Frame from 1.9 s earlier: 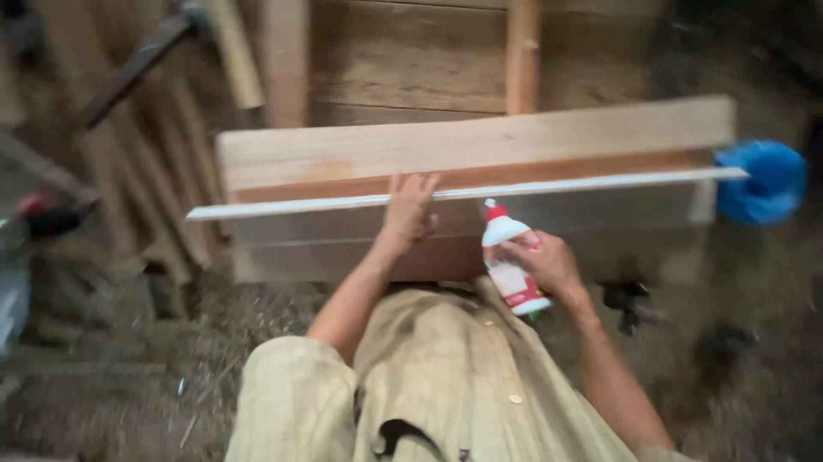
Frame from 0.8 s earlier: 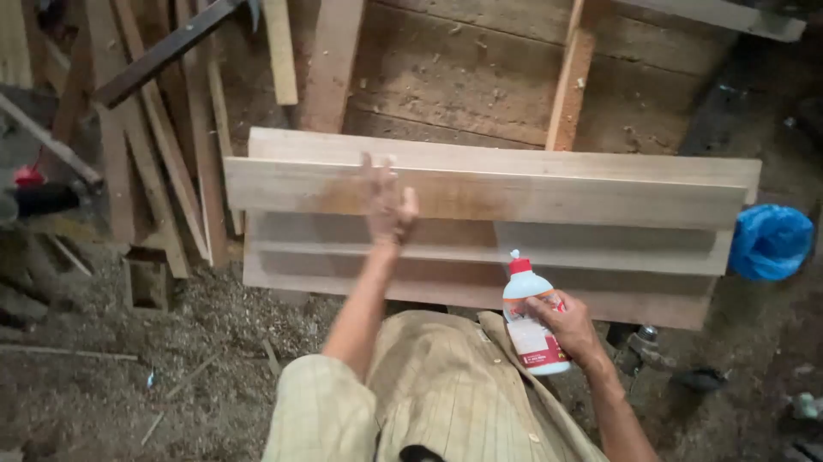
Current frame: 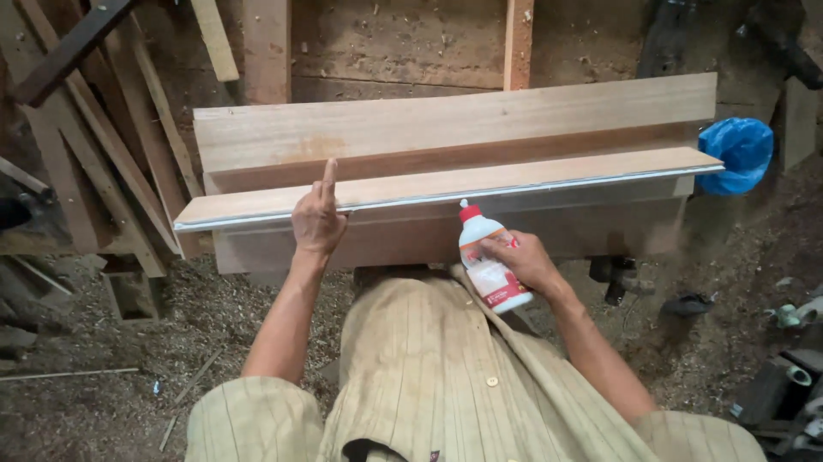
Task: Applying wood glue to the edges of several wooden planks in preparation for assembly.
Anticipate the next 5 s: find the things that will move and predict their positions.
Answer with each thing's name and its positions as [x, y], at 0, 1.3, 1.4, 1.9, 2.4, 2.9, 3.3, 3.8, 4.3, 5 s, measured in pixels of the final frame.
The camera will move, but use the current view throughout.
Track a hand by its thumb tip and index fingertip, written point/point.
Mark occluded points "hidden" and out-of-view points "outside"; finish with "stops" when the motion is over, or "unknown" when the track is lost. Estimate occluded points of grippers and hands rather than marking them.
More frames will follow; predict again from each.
white glue bottle with red cap: [492, 262] [516, 255] [520, 255] [540, 247] [559, 236] [580, 228] [616, 231] [654, 230] [674, 231] [715, 241]
thin wooden plank with a stain: [457, 187] [462, 189] [463, 188] [457, 186] [453, 182] [450, 179] [444, 182] [427, 187] [419, 188] [421, 178]
left hand: [334, 207]/[329, 163] [336, 207]/[331, 162] [337, 208]/[331, 162] [342, 206]/[330, 156] [342, 201]/[332, 151] [371, 199]/[370, 153] [421, 191]/[428, 150] [418, 203]/[425, 161] [416, 207]/[424, 166] [448, 189]/[453, 151]
right hand: [475, 248]/[490, 255] [501, 239]/[513, 247] [504, 239]/[517, 247] [525, 228]/[536, 236] [546, 224]/[568, 229] [569, 217]/[592, 222] [601, 219]/[625, 220] [635, 223]/[654, 215] [654, 226]/[667, 218] [712, 243]/[739, 253]

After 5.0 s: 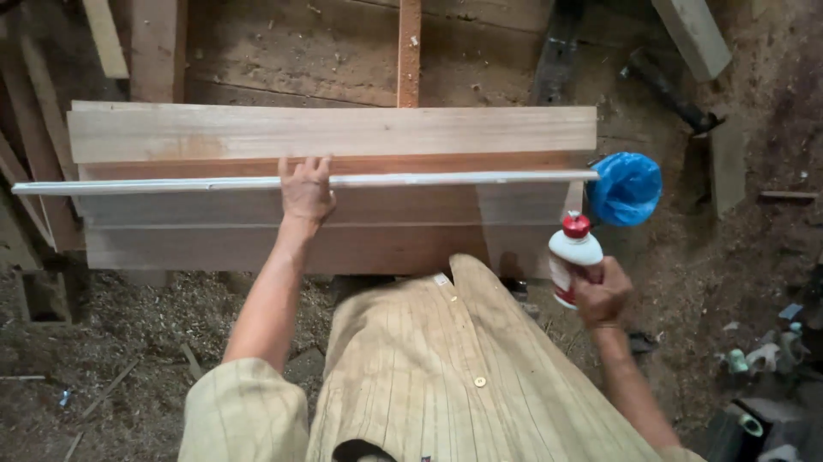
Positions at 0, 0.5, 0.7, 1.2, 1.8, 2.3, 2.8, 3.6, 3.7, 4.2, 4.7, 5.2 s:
white glue bottle with red cap: [574, 263] [533, 257] [526, 260] [517, 268] [526, 268] [463, 246] [384, 184] [300, 213] [301, 237] [77, 184] outside outside
thin wooden plank with a stain: [311, 185] [321, 186] [320, 157] [320, 157] [320, 157] [320, 157] [320, 157] [320, 161] [314, 160] [215, 200] [142, 227] [153, 224]
left hand: [325, 195]/[328, 157] [379, 209]/[378, 169] [517, 264]/[514, 226] [480, 241]/[484, 230] [512, 286]/[494, 245] [429, 212]/[384, 206] [226, 231]/[224, 209] [102, 158]/[86, 153] [78, 160]/[79, 161] outside outside outside
right hand: [571, 265]/[593, 276] [529, 263]/[552, 282] [521, 268]/[542, 274] [521, 269]/[531, 272] [516, 270]/[538, 266] [515, 287]/[497, 238] [388, 184]/[388, 164] [297, 226]/[296, 196] [304, 252]/[307, 219] [61, 193]/[68, 175] outside outside

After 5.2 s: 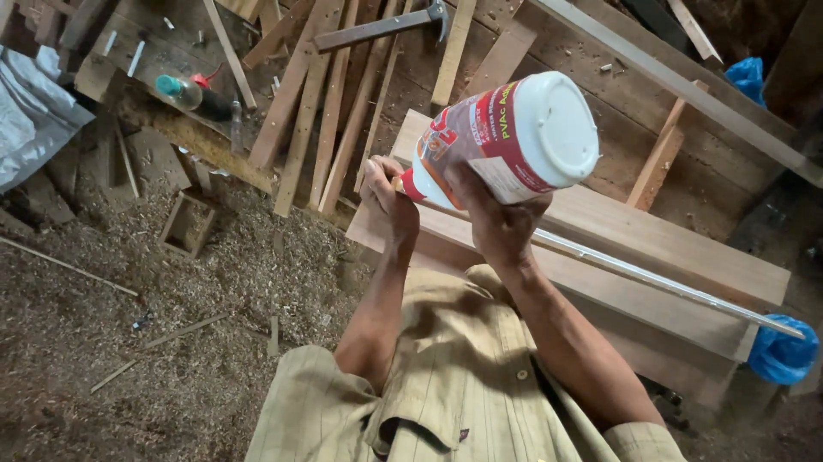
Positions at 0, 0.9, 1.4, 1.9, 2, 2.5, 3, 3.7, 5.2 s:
white glue bottle with red cap: [499, 145] [524, 182] [502, 168] [480, 160] [479, 154] [506, 175] [489, 172] [488, 186] [494, 176]
thin wooden plank with a stain: [572, 254] [592, 260] [597, 265] [589, 262] [587, 260] [584, 255] stops
left hand: [370, 162]/[401, 181] [379, 163]/[403, 184] [372, 171]/[395, 192] [362, 173]/[391, 197] [362, 173]/[391, 197] [366, 170]/[394, 193] [361, 173]/[387, 197] [364, 178]/[395, 197] [374, 176]/[399, 192]
right hand: [454, 157]/[472, 154] [501, 230]/[575, 137] [489, 209]/[538, 101] [476, 229]/[501, 63] [469, 225]/[492, 74] [463, 193]/[501, 151] [441, 211]/[492, 131] [437, 203]/[465, 161] [455, 192]/[470, 177]

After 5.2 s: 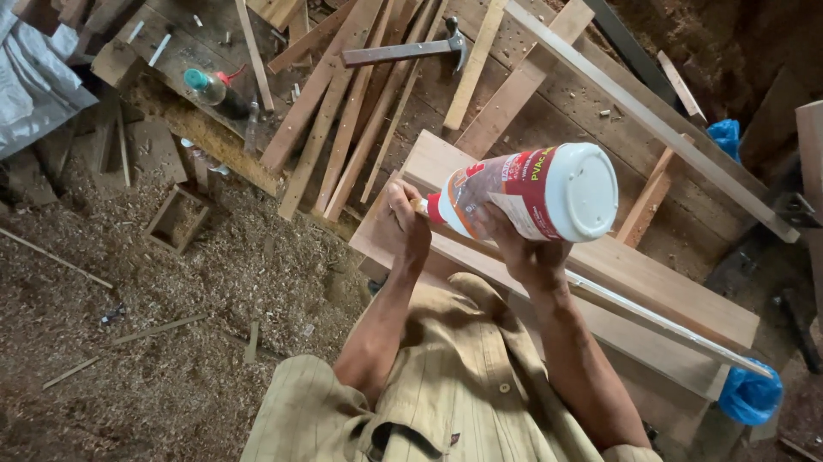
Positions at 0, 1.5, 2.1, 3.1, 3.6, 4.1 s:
white glue bottle with red cap: [521, 196] [544, 228] [599, 258] [678, 312] [657, 340] [642, 311]
thin wooden plank with a stain: [579, 285] [598, 293] [653, 312] [578, 284] [546, 287] [572, 257]
left hand: [396, 187]/[417, 206] [404, 198]/[412, 210] [397, 190]/[412, 208] [384, 192]/[402, 214] [347, 219]/[358, 235] [597, 292]/[605, 278]
right hand: [482, 209]/[498, 195] [503, 230]/[541, 203] [564, 256]/[606, 239] [645, 297]/[696, 299] [664, 331]/[650, 328] [651, 314]/[637, 306]

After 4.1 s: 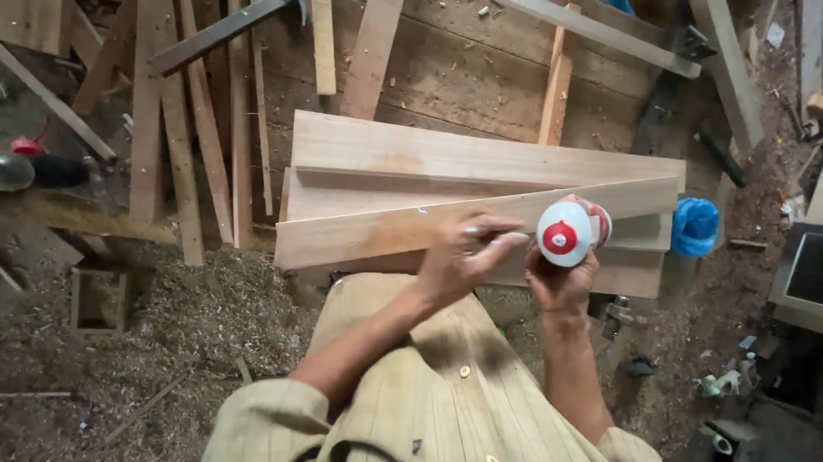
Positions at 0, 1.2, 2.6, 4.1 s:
white glue bottle with red cap: [574, 228] [574, 235] [544, 196] [396, 192]
thin wooden plank with a stain: [482, 218] [482, 218] [476, 227] [507, 236]
left hand: [519, 240]/[522, 223] [535, 263]/[540, 251] [257, 225]/[245, 215] [255, 225]/[269, 202]
right hand: [582, 229]/[567, 225] [573, 232]/[563, 225] [523, 200]/[546, 184] [371, 216]/[391, 178]

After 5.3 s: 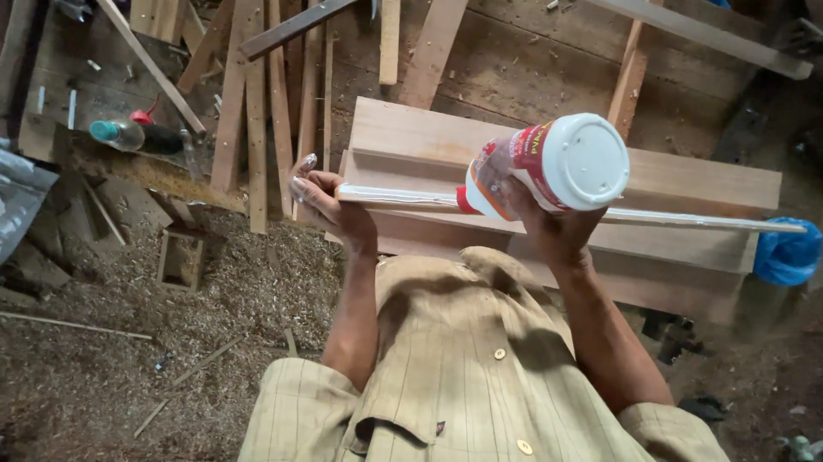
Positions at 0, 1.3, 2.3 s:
white glue bottle with red cap: [543, 171] [671, 202] [730, 216]
thin wooden plank with a stain: [611, 217] [551, 216] [555, 229]
left hand: [306, 176]/[317, 163] [283, 190]/[303, 168] [268, 221]/[258, 201]
right hand: [514, 185]/[564, 146] [634, 191]/[658, 197] [698, 213]/[727, 207]

